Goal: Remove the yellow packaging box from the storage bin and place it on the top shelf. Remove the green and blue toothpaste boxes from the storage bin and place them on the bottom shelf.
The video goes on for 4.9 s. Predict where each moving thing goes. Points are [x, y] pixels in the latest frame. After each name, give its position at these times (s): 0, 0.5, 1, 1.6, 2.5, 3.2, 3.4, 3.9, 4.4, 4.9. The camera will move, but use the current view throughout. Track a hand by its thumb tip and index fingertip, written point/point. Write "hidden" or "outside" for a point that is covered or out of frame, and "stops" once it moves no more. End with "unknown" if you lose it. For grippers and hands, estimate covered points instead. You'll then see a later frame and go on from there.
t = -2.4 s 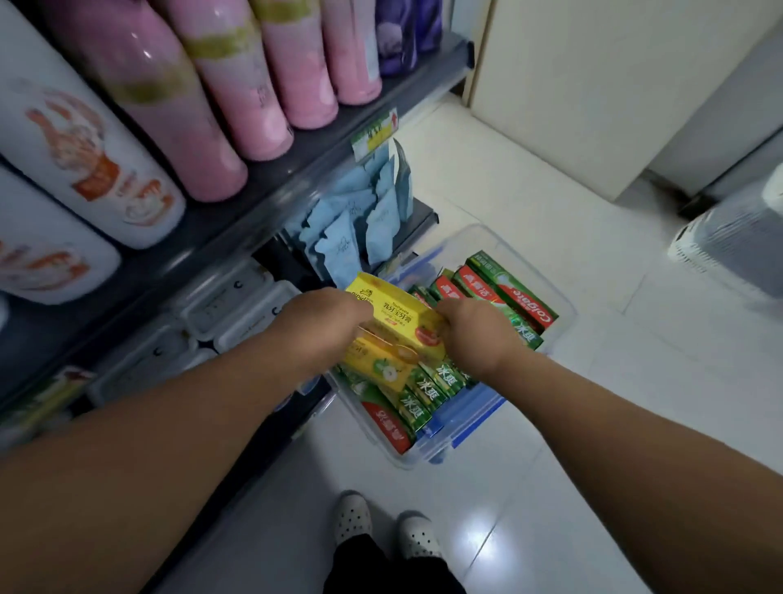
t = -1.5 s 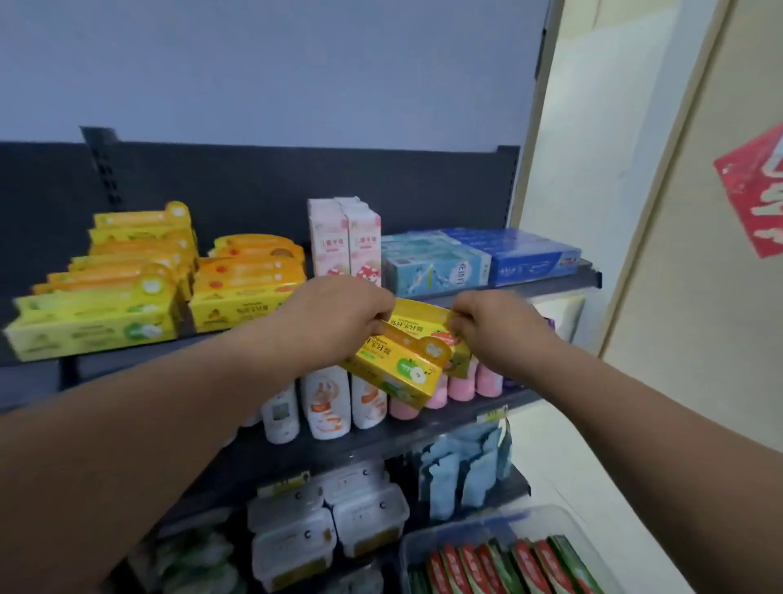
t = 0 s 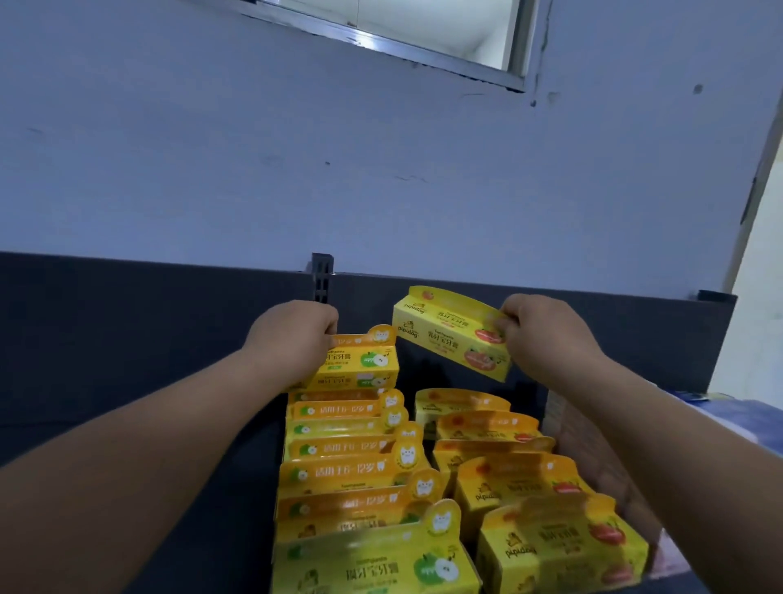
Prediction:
yellow toothpaste box with green apple: [349, 363] [364, 372] [365, 370] [365, 364] [372, 363] [427, 417] [452, 441] [558, 543] hidden hidden
yellow toothpaste box with red fruit: [451, 333] [460, 339] [462, 334] [461, 349] [456, 407] [456, 407] [456, 407] [456, 407] hidden hidden
left hand: [335, 329]/[326, 340] [347, 351]/[343, 356] [342, 346]/[336, 357] [354, 343]/[360, 338] [386, 349]/[384, 334] [451, 390]/[444, 322] [525, 405]/[511, 320] outside outside outside
right hand: [502, 309]/[499, 324] [504, 321]/[499, 331] [504, 314]/[500, 326] [504, 338]/[499, 341] [487, 368]/[467, 357] [520, 397]/[527, 342] [597, 419]/[602, 356] outside unknown

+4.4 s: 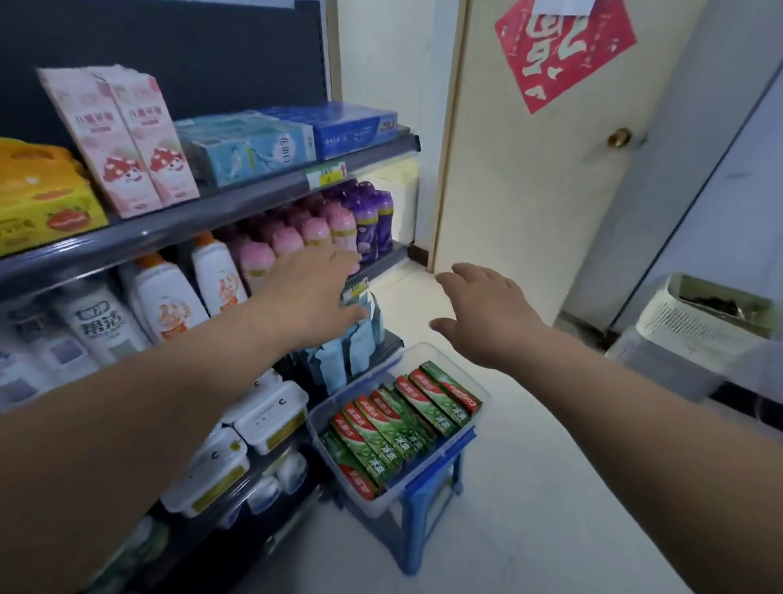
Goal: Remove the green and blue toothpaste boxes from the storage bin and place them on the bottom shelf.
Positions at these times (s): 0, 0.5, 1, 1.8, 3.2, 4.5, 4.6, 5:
bunch of three green and red Colgate boxes: [369, 438] [369, 438] [369, 438] [378, 443] [390, 393] outside hidden hidden
left hand: [371, 307]/[355, 255] [382, 334]/[372, 306] [372, 383]/[353, 380] [349, 407]/[346, 409] [381, 364]/[369, 357] outside unknown
right hand: [427, 317]/[438, 274] [431, 351]/[441, 332] [406, 400]/[414, 388] [358, 411]/[360, 395] [383, 365]/[379, 356] unknown

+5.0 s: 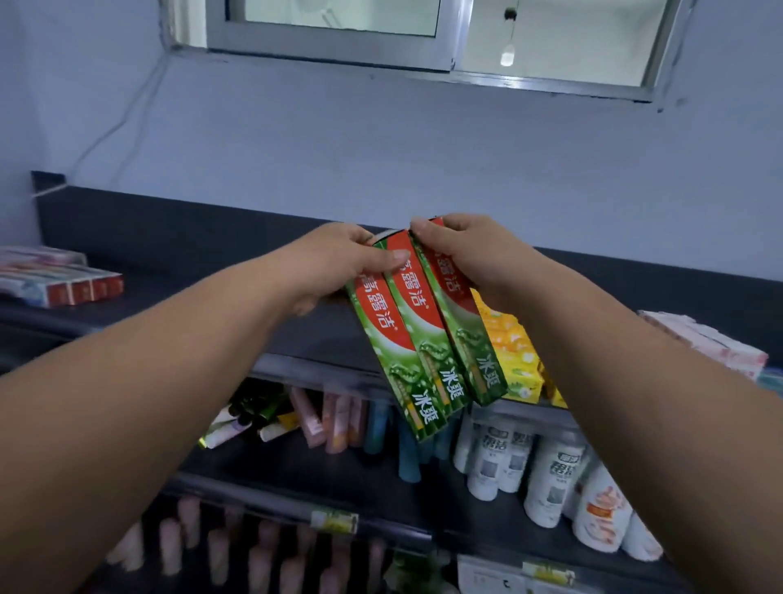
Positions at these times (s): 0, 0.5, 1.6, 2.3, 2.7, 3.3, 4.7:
bunch of three green and red Colgate boxes: [426, 325] [370, 272] [362, 334] [362, 342] stops
left hand: [413, 257]/[396, 258] [352, 226]/[340, 227] [330, 321]/[323, 327] [355, 283]/[342, 286] [398, 292]/[388, 271] [581, 415]/[564, 343] outside
right hand: [408, 221]/[410, 243] [341, 199]/[358, 207] [378, 305]/[380, 307] [398, 302]/[402, 302] [430, 306]/[443, 293] [611, 441]/[630, 398] outside

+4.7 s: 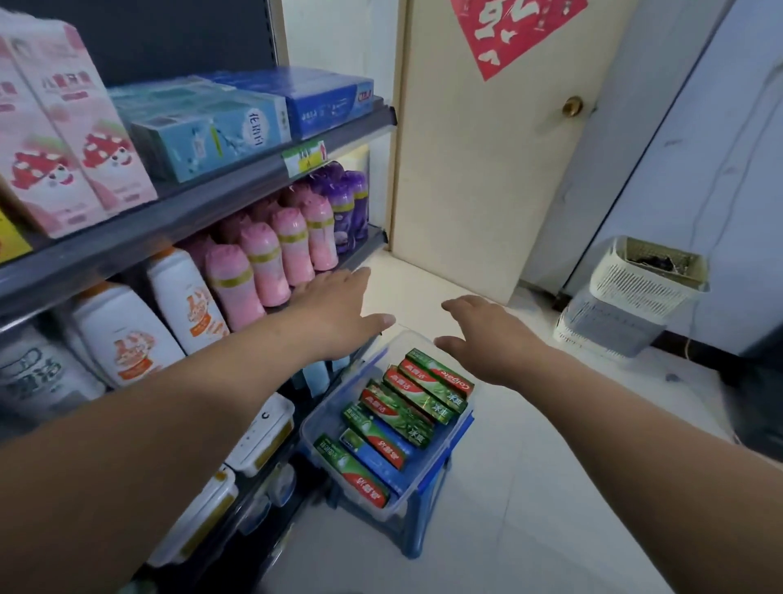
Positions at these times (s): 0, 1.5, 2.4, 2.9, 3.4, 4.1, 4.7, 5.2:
green and red Colgate mint box: [398, 414] [397, 416] [374, 343] [328, 298] outside hidden hidden hidden
green and red Colgate mint box: [417, 396] [404, 389] [397, 324] [357, 268] [41, 297] hidden hidden hidden
left hand: [394, 311]/[366, 277] [392, 399]/[382, 410] [370, 316]/[365, 325] [328, 257]/[310, 265] outside unknown
right hand: [433, 334]/[442, 300] [420, 406]/[418, 389] [402, 323]/[394, 320] [369, 269]/[364, 263] [55, 308]/[22, 299] unknown

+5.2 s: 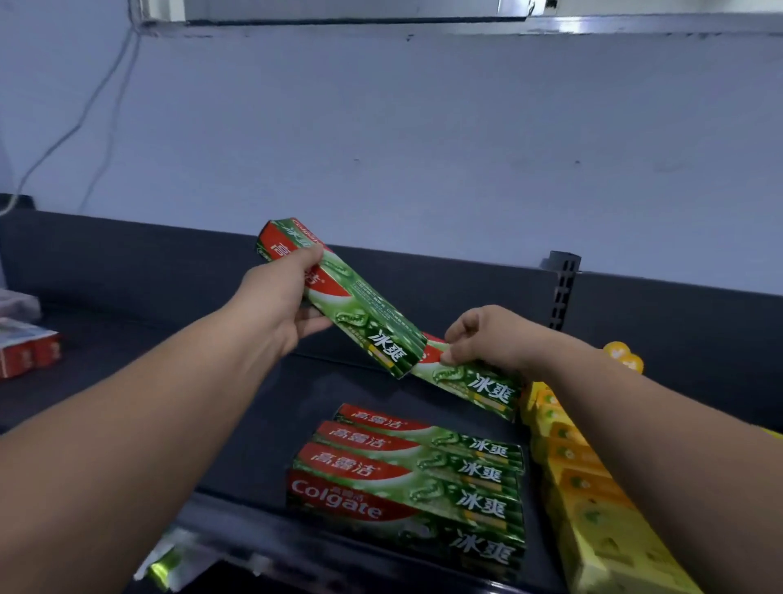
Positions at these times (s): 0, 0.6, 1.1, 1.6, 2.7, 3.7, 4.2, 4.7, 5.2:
green and red Colgate mint box: [343, 298] [373, 307] [422, 350] [423, 388] stops
green and red Colgate mint box: [465, 376] [426, 410] stops
left hand: [325, 248]/[324, 264] [359, 264]/[357, 284] [372, 321]/[366, 335] [391, 335]/[358, 339] outside unknown
right hand: [438, 361]/[444, 345] [414, 312]/[421, 318] [472, 321]/[480, 347] [478, 349]/[488, 358] outside unknown

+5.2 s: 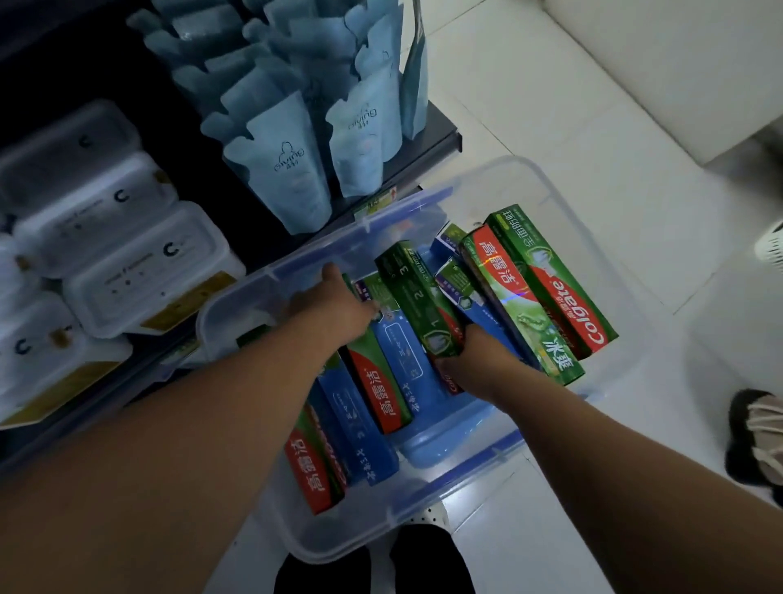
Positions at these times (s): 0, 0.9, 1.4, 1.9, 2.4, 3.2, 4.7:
dark green Colgate anticavity box: [373, 371] [357, 345] hidden hidden hidden hidden hidden
dark green Colgate anticavity box: [423, 312] [418, 275] outside hidden hidden hidden hidden
left hand: [380, 301]/[331, 271] [310, 251]/[238, 195] unknown
right hand: [435, 359]/[458, 337] [476, 387]/[452, 333] unknown

